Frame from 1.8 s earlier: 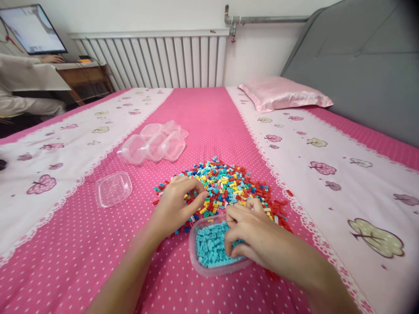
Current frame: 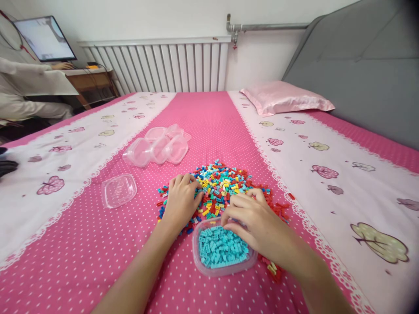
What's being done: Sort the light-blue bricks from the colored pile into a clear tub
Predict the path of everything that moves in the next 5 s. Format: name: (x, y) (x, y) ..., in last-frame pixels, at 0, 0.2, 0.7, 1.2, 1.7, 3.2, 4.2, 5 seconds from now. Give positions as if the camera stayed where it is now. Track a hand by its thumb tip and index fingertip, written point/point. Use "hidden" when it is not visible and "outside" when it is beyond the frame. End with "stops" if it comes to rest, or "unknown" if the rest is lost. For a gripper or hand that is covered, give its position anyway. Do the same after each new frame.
left hand: (202, 192)/(201, 190) (202, 192)/(203, 191) (203, 191)/(207, 192) (206, 194)/(207, 195) (206, 191)/(205, 193) (229, 213)/(228, 215) (244, 249)/(232, 260) (243, 251)/(238, 260)
right hand: (226, 223)/(225, 229) (225, 222)/(224, 228) (225, 222)/(225, 227) (224, 222)/(224, 227) (225, 221)/(225, 227) (240, 192)/(234, 190) (237, 193)/(232, 193) (237, 194)/(231, 194)

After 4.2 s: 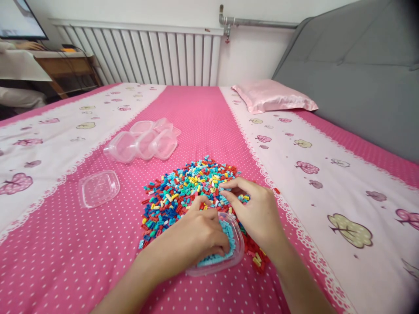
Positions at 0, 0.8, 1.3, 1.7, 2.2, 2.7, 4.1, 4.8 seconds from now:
small light-blue brick: (221, 189) (221, 190) (220, 191) (219, 198) (223, 198) (231, 187) (227, 189) (227, 189)
left hand: (230, 246)/(218, 257) (229, 247)/(224, 256) (226, 247)/(222, 259) (210, 203)/(217, 204) (215, 205)/(217, 204) (230, 233)/(227, 233) (232, 240)/(225, 248) (225, 240)/(226, 251)
right hand: (224, 190)/(219, 190) (224, 191)/(218, 191) (224, 192)/(218, 193) (221, 197)/(213, 197) (219, 203)/(221, 197) (227, 189)/(230, 184) (224, 192)/(224, 191) (225, 192)/(224, 192)

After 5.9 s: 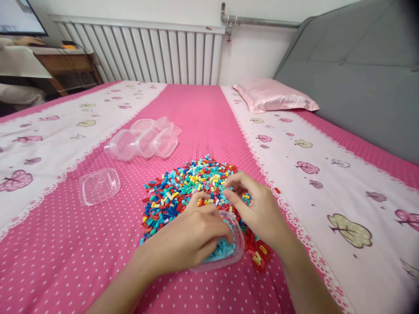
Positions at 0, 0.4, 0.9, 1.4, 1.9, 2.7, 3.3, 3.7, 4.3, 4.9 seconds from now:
left hand: (219, 231)/(230, 245) (210, 201)/(215, 201) (217, 210)/(217, 211) (220, 217)/(219, 221) (222, 231)/(219, 237) (221, 243)/(214, 249) (216, 242)/(216, 253) (214, 252)/(214, 251) (169, 185)/(175, 186) (163, 183)/(168, 181)
right hand: (225, 191)/(225, 190) (215, 206)/(222, 206) (211, 204)/(229, 213) (220, 194)/(227, 206) (223, 191)/(230, 207) (223, 192)/(228, 206) (222, 193)/(228, 207) (223, 192)/(228, 206) (222, 195)/(228, 209) (224, 194)/(221, 194)

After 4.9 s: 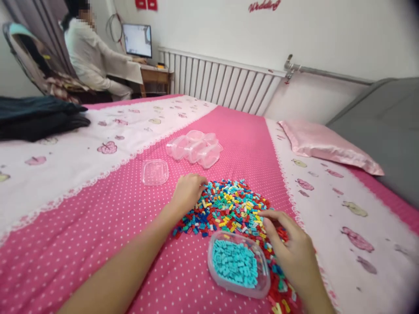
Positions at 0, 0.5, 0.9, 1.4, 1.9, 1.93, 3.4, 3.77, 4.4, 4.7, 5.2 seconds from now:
small light-blue brick: hidden hidden hidden hidden hidden hidden hidden hidden (253, 221) (253, 222) (255, 229)
left hand: (203, 187)/(206, 186) (206, 197)/(210, 193) (201, 197)/(208, 195) (206, 192)/(208, 194) (208, 191)/(210, 191) (208, 191)/(209, 191) (235, 225)/(241, 219) (239, 228)/(242, 219) (243, 229)/(246, 222) (246, 231)/(251, 228) (257, 233)/(252, 230)
right hand: (265, 220)/(259, 219) (258, 222)/(252, 219) stops

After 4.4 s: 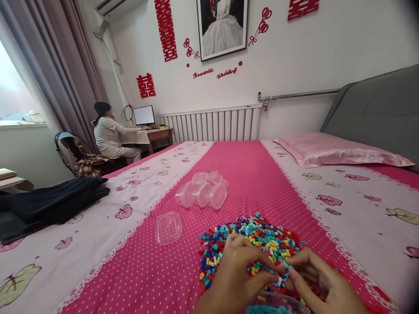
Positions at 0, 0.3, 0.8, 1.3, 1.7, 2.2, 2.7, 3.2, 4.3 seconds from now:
small light-blue brick: (286, 267) (287, 269) (291, 280) (295, 292) hidden hidden hidden hidden hidden
left hand: (279, 281)/(278, 271) (282, 284)/(286, 278) (293, 285)/(288, 281) (300, 297)/(295, 291) outside outside (297, 313)/(294, 313) (294, 296)/(290, 295) (306, 304)/(306, 306)
right hand: (283, 272)/(285, 272) (284, 268)/(274, 267) (293, 268)/(279, 272) (294, 297)/(297, 299) outside outside outside (302, 290)/(281, 285) (294, 300)/(280, 266)

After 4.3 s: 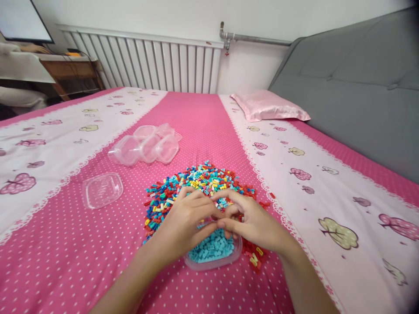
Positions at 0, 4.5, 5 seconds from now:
left hand: (224, 223)/(224, 224) (217, 210)/(214, 215) (218, 210)/(214, 215)

